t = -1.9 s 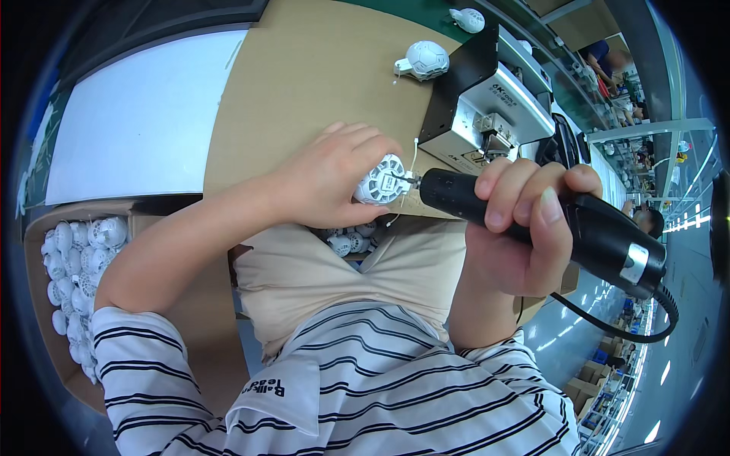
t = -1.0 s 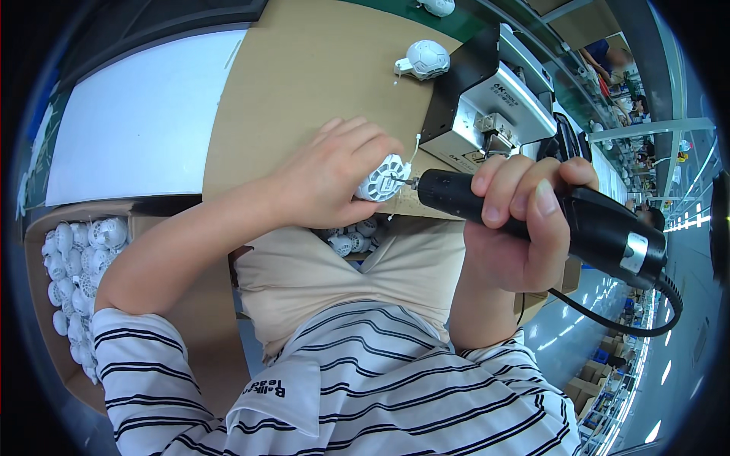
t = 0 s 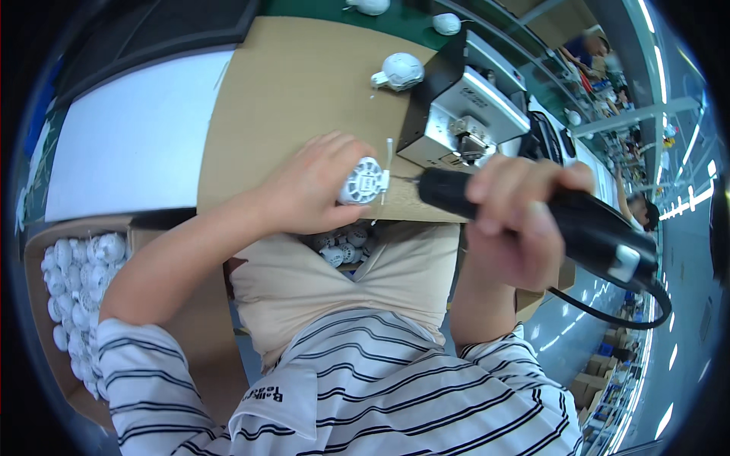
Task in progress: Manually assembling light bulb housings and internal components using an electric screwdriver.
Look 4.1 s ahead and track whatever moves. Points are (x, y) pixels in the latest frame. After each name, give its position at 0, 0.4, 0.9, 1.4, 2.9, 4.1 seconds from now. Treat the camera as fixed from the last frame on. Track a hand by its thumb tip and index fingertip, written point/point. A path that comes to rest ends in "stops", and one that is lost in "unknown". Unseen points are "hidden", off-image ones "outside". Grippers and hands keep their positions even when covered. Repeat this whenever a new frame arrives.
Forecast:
black electric screwdriver: (542, 214) (567, 180) (514, 206) (491, 199) (501, 191) (498, 189)
white round bulb housing: (360, 180) (351, 166) (351, 168) (353, 167) hidden hidden
white round bulb housing: hidden hidden hidden hidden outside (334, 42)
white round bulb housing: hidden hidden hidden hidden outside (361, 14)
left hand: (355, 201)/(369, 159) (354, 192)/(363, 145) (351, 190)/(362, 147) (355, 187)/(362, 145) (354, 133)/(369, 134) (330, 76)/(321, 25)
right hand: (521, 207)/(561, 158) (537, 141)/(572, 128) (514, 191)/(548, 131) (498, 189)/(521, 136) (521, 177)/(519, 165) (522, 171)/(519, 162)

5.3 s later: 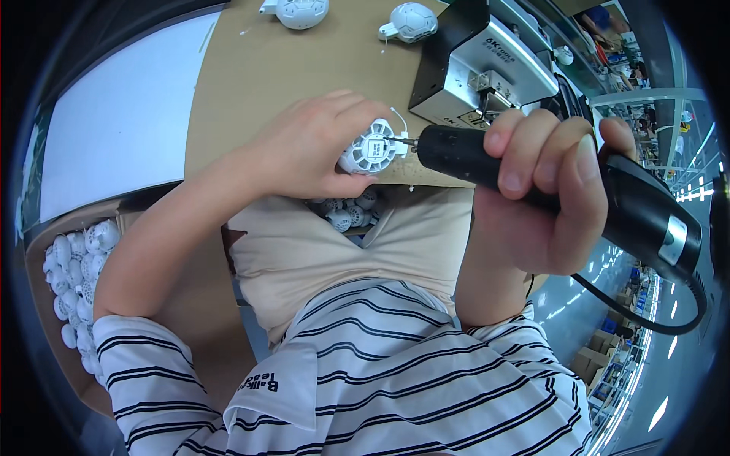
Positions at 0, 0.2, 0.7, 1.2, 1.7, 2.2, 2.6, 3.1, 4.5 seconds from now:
black electric screwdriver: (565, 185) (547, 179) (592, 200) (610, 134) (552, 186) (539, 186) (537, 176) (533, 175) (496, 142)
white round bulb housing: (367, 147) (368, 146) (362, 143) (362, 125) (366, 127) (369, 130) (369, 132) (369, 130) (355, 196)
left hand: (359, 166)/(387, 121) (358, 165)/(386, 119) (358, 170)/(379, 122) (358, 155)/(374, 103) (362, 151)/(375, 101) (363, 155)/(373, 102) (364, 156)/(374, 102) (361, 156)/(377, 103) (350, 180)/(351, 192)
right hand: (580, 166)/(620, 109) (552, 154)/(595, 91) (573, 175)/(620, 131) (586, 97)/(607, 78) (547, 164)/(591, 97) (539, 171)/(588, 105) (549, 172)/(596, 105) (533, 165)/(565, 115) (556, 124)/(552, 128)

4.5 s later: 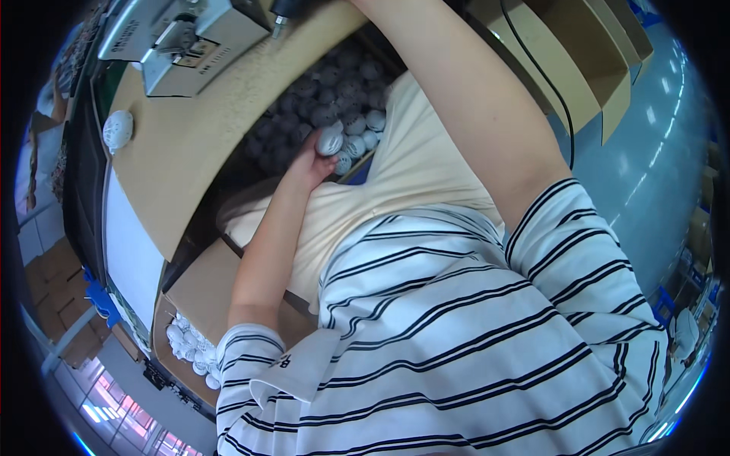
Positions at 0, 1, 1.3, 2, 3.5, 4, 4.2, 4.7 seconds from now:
black electric screwdriver: (287, 7) outside outside hidden (77, 227) hidden hidden (62, 207)
white round bulb housing: (117, 129) (117, 129) (120, 145) (176, 161) (180, 160) (170, 166) stops
left hand: (319, 130)/(333, 136) (242, 212)/(259, 185) (127, 146)/(113, 125) (192, 177)/(158, 146) (193, 172)/(158, 144) (187, 172)/(154, 151) (181, 177)/(155, 149) (158, 175)/(158, 150)

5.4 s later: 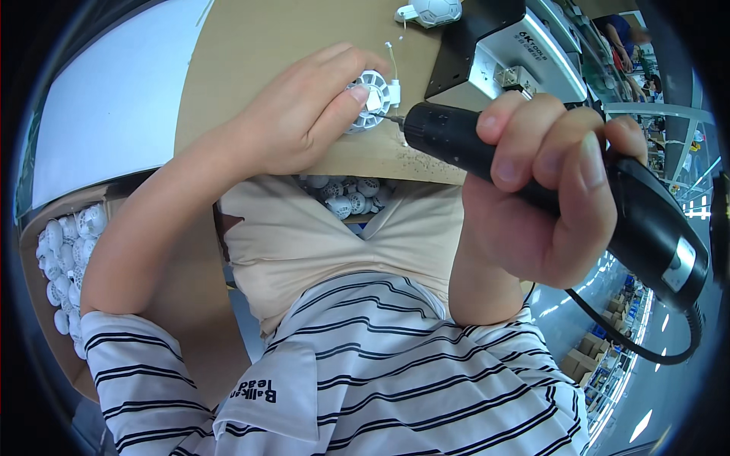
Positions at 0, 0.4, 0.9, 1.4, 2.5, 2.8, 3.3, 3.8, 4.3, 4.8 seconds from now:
black electric screwdriver: (559, 177) (547, 177) (565, 194) (503, 152) (535, 162) (540, 173) (549, 171) (552, 172) (560, 170) (547, 174)
white round bulb housing: (367, 100) (375, 95) (383, 221) (301, 180) hidden hidden hidden hidden hidden hidden
left hand: (354, 87)/(383, 75) (366, 86)/(388, 75) (371, 213)/(391, 176) (312, 169)/(311, 175) (359, 215)/(365, 205) outside outside outside outside outside
right hand: (585, 167)/(640, 110) (573, 179)/(626, 128) (616, 214)/(626, 186) (566, 142)/(561, 141) (552, 144)/(549, 134) (557, 160)/(553, 142) (565, 171)/(560, 148) (565, 177)/(559, 153) (564, 183)/(559, 158) (563, 169)/(561, 148)

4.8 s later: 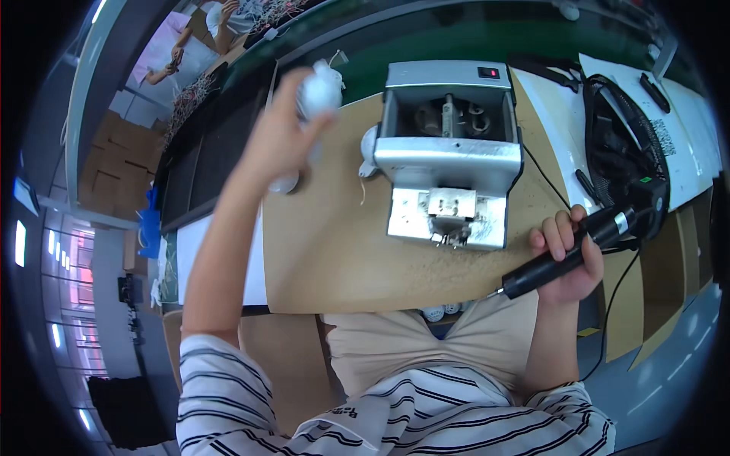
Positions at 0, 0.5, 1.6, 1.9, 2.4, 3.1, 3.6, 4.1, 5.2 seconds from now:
black electric screwdriver: (567, 254) (564, 249) (490, 328) (386, 396) (340, 365) (413, 407) (490, 329) (344, 374) (376, 355)
white lattice bulb housing: (319, 93) (342, 145) stops
white lattice bulb housing: (321, 80) (308, 87) (373, 282) (381, 277) (383, 274) (366, 275) stops
left hand: (328, 117)/(313, 78) (316, 93)/(315, 70) (378, 304)/(378, 263) (379, 300)/(377, 259) (381, 297)/(377, 257) (371, 300)/(368, 259) (352, 275)/(372, 258) (347, 267)/(370, 255) (346, 266)/(369, 254)
right hand: (588, 236)/(579, 209) (583, 227)/(574, 202) (440, 253)/(489, 230) (387, 368)/(358, 357) (346, 341)/(306, 315) (410, 395)/(394, 410) (479, 291)/(504, 251) (356, 359)/(306, 332) (384, 343)/(346, 309)

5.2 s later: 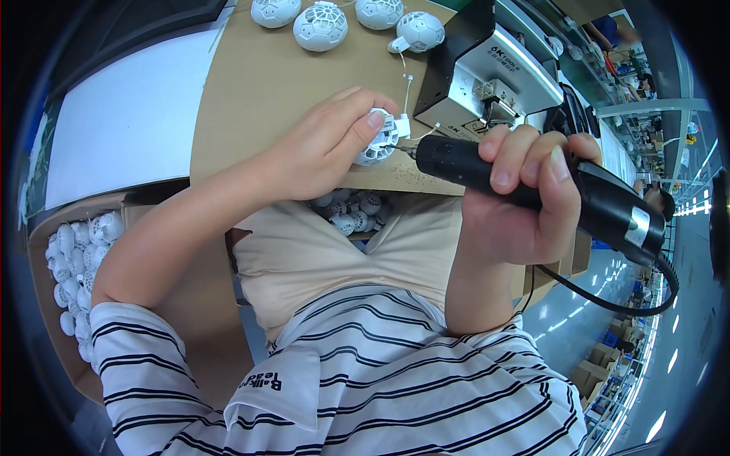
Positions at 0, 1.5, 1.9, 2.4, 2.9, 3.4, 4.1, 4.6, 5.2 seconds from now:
black electric screwdriver: (542, 186) (530, 197) (527, 196) (512, 199) (562, 187) (491, 148) (499, 152) (520, 156) (525, 170)
white lattice bulb housing: (376, 136) hidden (381, 138) (386, 139) (377, 240) hidden hidden hidden hidden
right hand: (556, 171)/(587, 122) (556, 199)/(593, 138) (551, 199)/(592, 137) (506, 203)/(544, 170) (596, 188)/(608, 168) (533, 124)/(529, 134) (534, 127)/(529, 141) (533, 137)/(532, 133) (535, 162)/(534, 147)

